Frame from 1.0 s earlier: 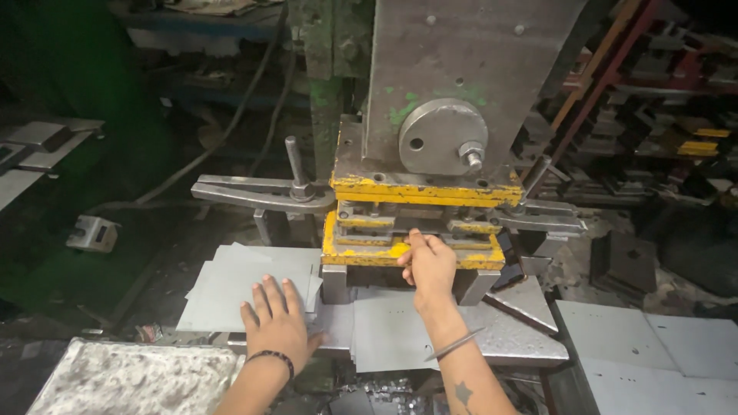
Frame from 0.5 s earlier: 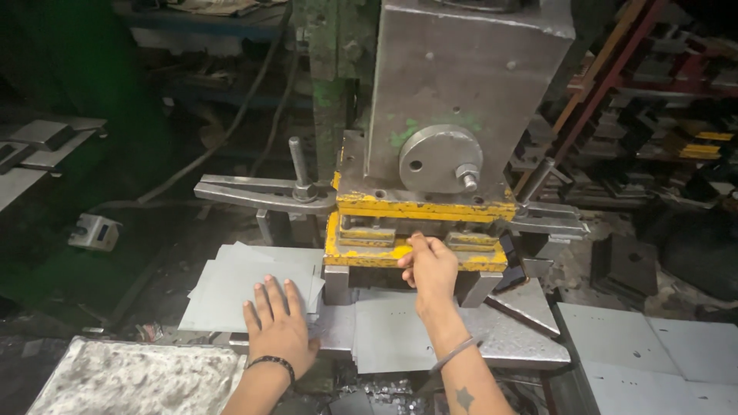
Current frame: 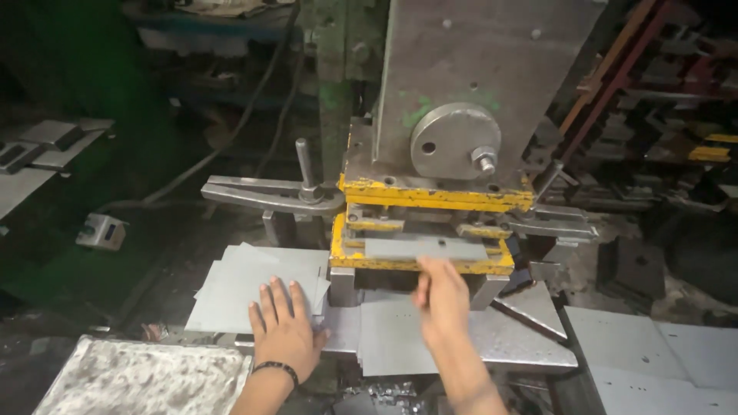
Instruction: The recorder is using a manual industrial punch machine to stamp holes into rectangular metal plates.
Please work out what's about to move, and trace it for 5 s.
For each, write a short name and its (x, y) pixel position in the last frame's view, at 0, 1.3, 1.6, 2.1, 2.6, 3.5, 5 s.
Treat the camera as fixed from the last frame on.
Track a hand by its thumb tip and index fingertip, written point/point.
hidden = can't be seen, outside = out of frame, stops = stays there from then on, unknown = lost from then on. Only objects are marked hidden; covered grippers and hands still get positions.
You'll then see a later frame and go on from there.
grey rectangular metal plate: (426, 249) (410, 342) (410, 342) (410, 342) (410, 342) hidden hidden
grey rectangular metal plate: (254, 296) (417, 250) (420, 241) (421, 239) (423, 237) (412, 337) (410, 342)
grey rectangular metal plate: hidden (260, 289) (260, 289) (260, 289) (260, 289) (274, 304) (420, 242)
left hand: (324, 332)/(289, 281) (349, 260)/(357, 260) (316, 275)/(321, 273) (318, 351)/(293, 281) (317, 354)/(294, 283) (273, 314)/(273, 284) (335, 334)/(311, 287)
right hand: (426, 262)/(427, 269) (417, 261)/(409, 264) (415, 239)/(412, 241) (422, 237)/(415, 247) (427, 223)/(430, 227) (418, 389)/(415, 413) (425, 236)/(418, 245)

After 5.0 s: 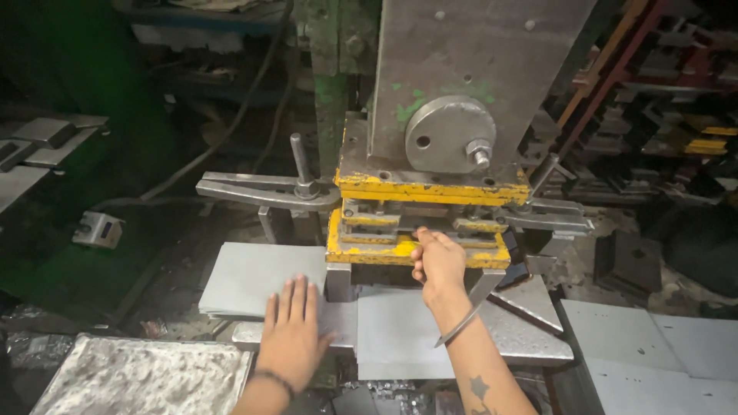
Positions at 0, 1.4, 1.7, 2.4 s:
grey rectangular metal plate: (417, 234) (416, 327) (413, 328) (405, 331)
grey rectangular metal plate: (263, 280) (275, 287) (398, 318) (417, 234)
left hand: (333, 326)/(308, 279) (291, 284)/(293, 266) (312, 274)/(320, 276) (315, 266)/(319, 261)
right hand: (422, 228)/(416, 237) (427, 361)/(422, 383) unknown

